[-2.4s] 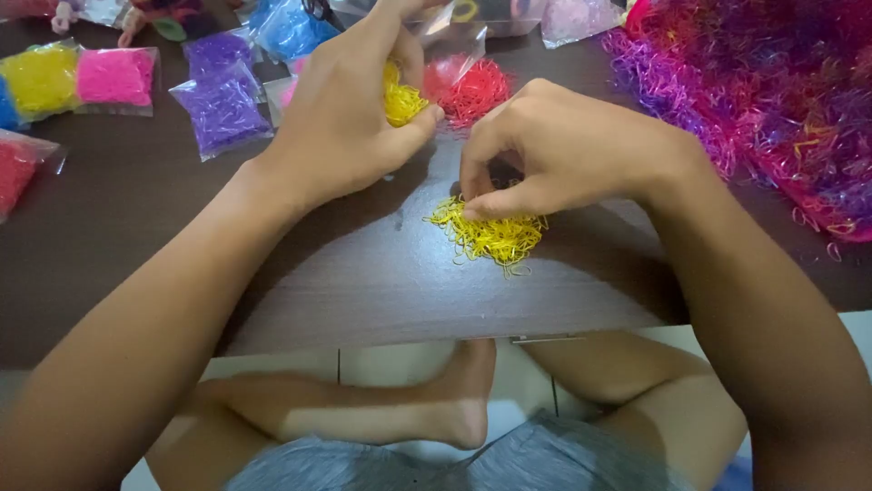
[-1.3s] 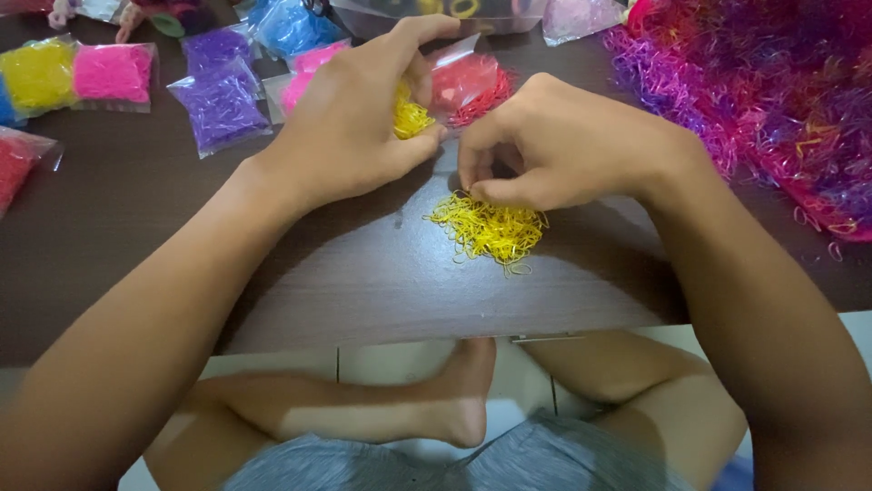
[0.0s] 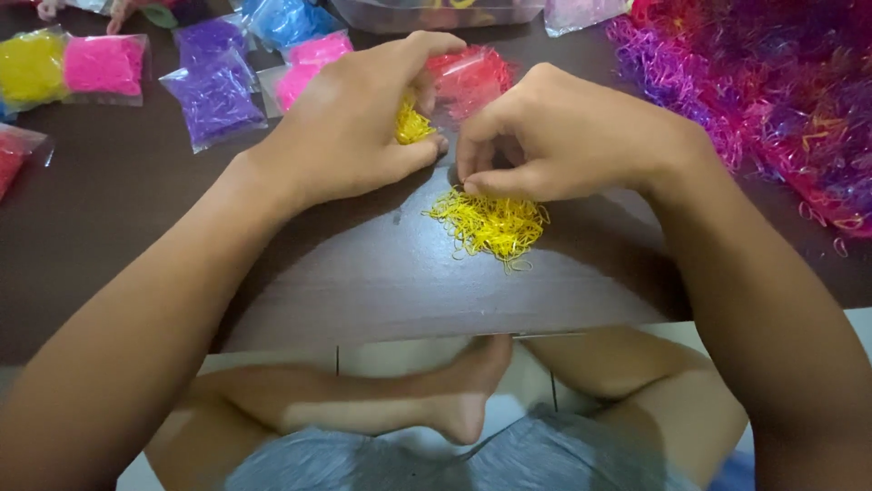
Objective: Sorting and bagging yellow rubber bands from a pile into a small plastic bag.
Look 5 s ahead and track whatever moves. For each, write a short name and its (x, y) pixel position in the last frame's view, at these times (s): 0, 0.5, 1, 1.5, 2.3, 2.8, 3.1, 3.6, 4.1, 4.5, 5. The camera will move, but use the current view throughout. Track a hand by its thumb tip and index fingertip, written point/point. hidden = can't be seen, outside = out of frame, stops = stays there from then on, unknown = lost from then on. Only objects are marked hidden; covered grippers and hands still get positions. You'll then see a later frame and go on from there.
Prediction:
small clear plastic bag of yellow rubber bands: (428, 104) (427, 103) (429, 102) (428, 103) (425, 106) (430, 104) (428, 99) (429, 103) (430, 103) (415, 87) (415, 84)
left hand: (422, 143)/(453, 47) (424, 143)/(451, 45) (425, 144)/(453, 44) (424, 144)/(451, 41) (427, 146)/(449, 47) (432, 140)/(453, 31) (433, 135)/(448, 23) (428, 139)/(448, 25) (436, 134)/(451, 22) (418, 112)/outside (421, 105)/outside
right hand: (491, 184)/(474, 182) (492, 183)/(472, 179) (491, 176)/(469, 174) (493, 180)/(474, 181) (479, 176)/(464, 173) (479, 153)/(473, 147) (478, 155)/(468, 148) (522, 30)/(515, 8) (538, 36)/(499, 60) (522, 129)/(502, 110) (511, 172)/(498, 162)

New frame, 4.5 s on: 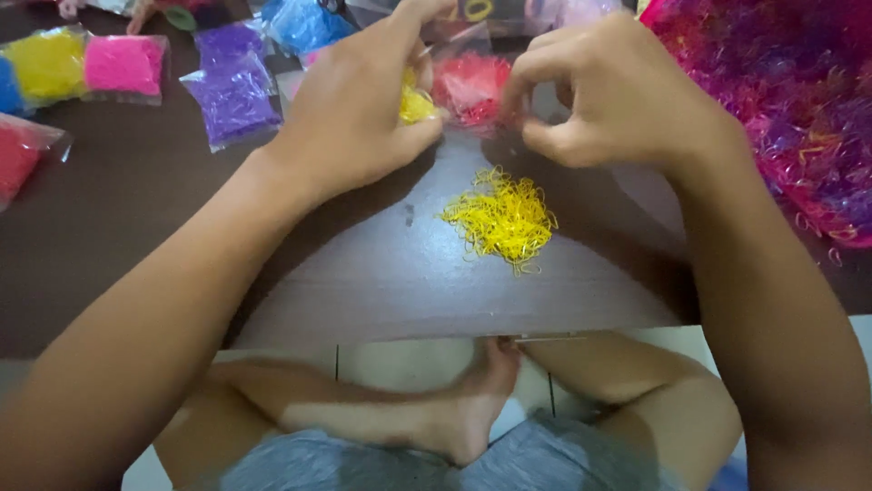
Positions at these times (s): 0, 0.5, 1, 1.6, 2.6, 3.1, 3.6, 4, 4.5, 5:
small clear plastic bag of yellow rubber bands: (429, 87) (429, 84) (430, 83) (445, 99) (445, 115) (448, 114) (449, 122) (446, 128) (446, 134) (445, 136)
pinch of yellow rubber bands: hidden (494, 175) (499, 152) (481, 92) hidden hidden hidden hidden hidden hidden
left hand: (430, 112)/outside (434, 105)/outside (433, 105)/(439, 0) (448, 128)/(465, 12) (451, 142)/(481, 29) (453, 144)/(479, 31) (454, 150)/(488, 37) (454, 154)/(481, 43) (452, 156)/(483, 58) (451, 158)/(481, 62)
right hand: (533, 132)/(514, 112) (520, 174)/(507, 164) (525, 146)/(512, 143) (502, 75)/(507, 58) (492, 160)/(467, 124) (480, 138)/(463, 102) (487, 153)/(472, 127) (485, 170)/(464, 135) (492, 169)/(466, 136) (486, 176)/(462, 137)

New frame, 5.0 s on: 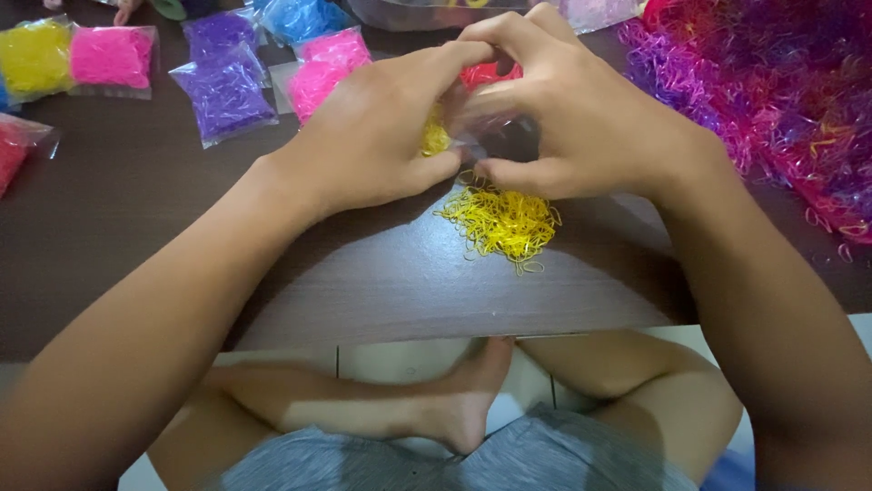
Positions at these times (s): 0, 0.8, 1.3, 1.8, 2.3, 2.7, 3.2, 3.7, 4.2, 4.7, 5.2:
small clear plastic bag of yellow rubber bands: (446, 131) (445, 136) (445, 134) (446, 137) (448, 138) (445, 141) (444, 142) (444, 142) (446, 142) (448, 108) (404, 37)
left hand: (452, 154)/(483, 54) (458, 156)/(481, 69) (458, 156)/(481, 69) (458, 156)/(478, 73) (457, 157)/(480, 72) (454, 160)/(475, 80) (451, 153)/(473, 89) (451, 157)/(471, 98) (455, 159)/(470, 104) (438, 139)/(480, 47) (423, 62)/(408, 16)
right hand: (488, 172)/(463, 132) (493, 175)/(465, 135) (492, 175)/(466, 134) (490, 176)/(466, 137) (494, 177)/(468, 138) (491, 179)/(467, 138) (490, 178)/(469, 141) (490, 183)/(464, 140) (494, 181)/(464, 138) (477, 168)/(459, 120) (517, 172)/(491, 156)

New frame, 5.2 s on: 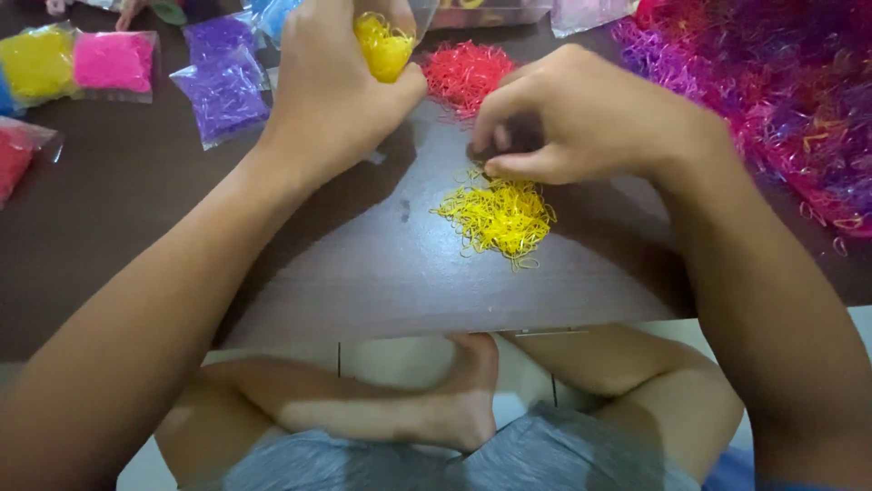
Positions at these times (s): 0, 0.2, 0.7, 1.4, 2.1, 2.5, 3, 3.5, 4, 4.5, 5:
small clear plastic bag of yellow rubber bands: (392, 37) (395, 42) (402, 53) (433, 94) (438, 102) (438, 117) (406, 56) (406, 59) (407, 61) (410, 63) (416, 80)
pinch of yellow rubber bands: hidden (478, 170) (485, 159) (488, 35) hidden hidden hidden hidden hidden hidden hidden
left hand: (412, 62)/(395, 16) (416, 69)/(398, 26) (415, 80)/(405, 36) (425, 127)/(456, 11) (430, 136)/(474, 18) (437, 147)/(483, 28) (403, 83)/(414, 21) (409, 85)/(406, 42) (407, 88)/(413, 31) (407, 91)/(409, 41) (405, 110)/outside
right hand: (509, 169)/(483, 153) (488, 163)/(474, 148) (494, 156)/(475, 139) (494, 40)/(499, 20) (478, 124)/(464, 101) (468, 136)/(441, 106) (512, 52)/(509, 47) (514, 157)/(479, 148) (510, 83)/(498, 57) (491, 168)/(471, 169) (494, 87)/(483, 77)

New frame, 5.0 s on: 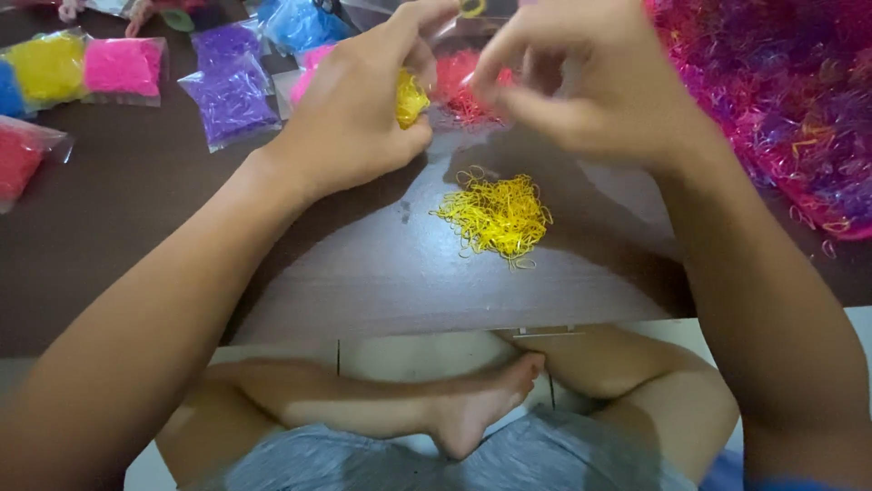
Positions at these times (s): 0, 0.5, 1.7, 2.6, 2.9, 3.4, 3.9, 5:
small clear plastic bag of yellow rubber bands: (422, 87) (433, 90) (440, 106) (451, 83) outside outside outside (440, 77)
pinch of yellow rubber bands: hidden hidden hidden hidden hidden hidden (458, 191) (522, 13)
left hand: (411, 116)/(451, 2) (415, 123)/(457, 9) (433, 141)/(484, 29) (431, 132)/(472, 2) (390, 35)/outside outside (376, 21)/outside (421, 119)/outside
right hand: (499, 94)/(488, 84) (501, 45)/(497, 27) (462, 132)/(466, 129) (480, 81)/(475, 80) (535, 18)/outside (469, 199)/(465, 182) (472, 183)/(469, 178) (524, 4)/outside

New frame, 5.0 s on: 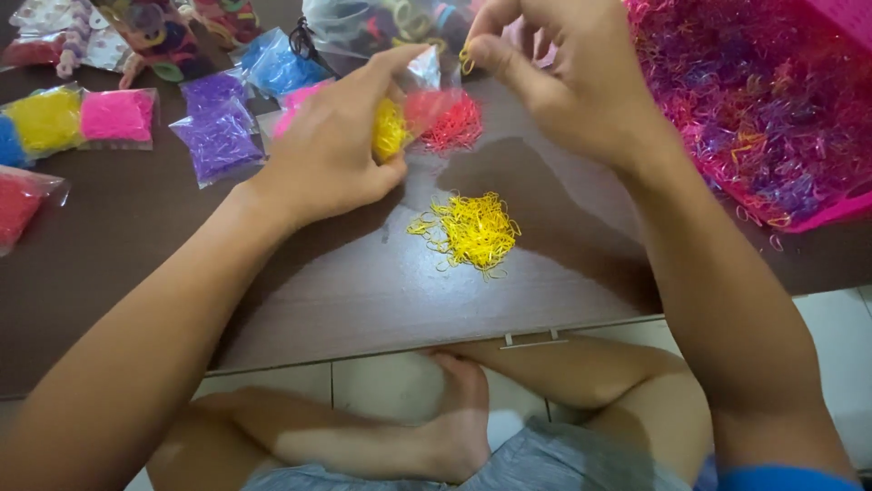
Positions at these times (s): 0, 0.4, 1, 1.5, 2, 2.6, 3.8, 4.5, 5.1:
small clear plastic bag of yellow rubber bands: (403, 116) (413, 127) (412, 133) (405, 136) (227, 19) (350, 77) (408, 124) (405, 129) (363, 80)
pinch of yellow rubber bands: hidden hidden hidden hidden (413, 231) (443, 101) hidden hidden hidden
left hand: (390, 153)/(416, 48) (394, 168)/(431, 59) (405, 178)/(436, 69) (396, 173)/(432, 68) outside/(241, 21) (359, 101)/outside (405, 161)/(427, 57) (396, 154)/(426, 55) (363, 105)/(361, 1)
right hand: (468, 52)/(472, 48) (447, 92)/(444, 76) (454, 137)/(440, 143) (430, 133)/(412, 125) (430, 243)/(414, 219) (448, 95)/(451, 91) (453, 82)/(453, 87) (464, 141)/(408, 106) (451, 145)/(438, 137)

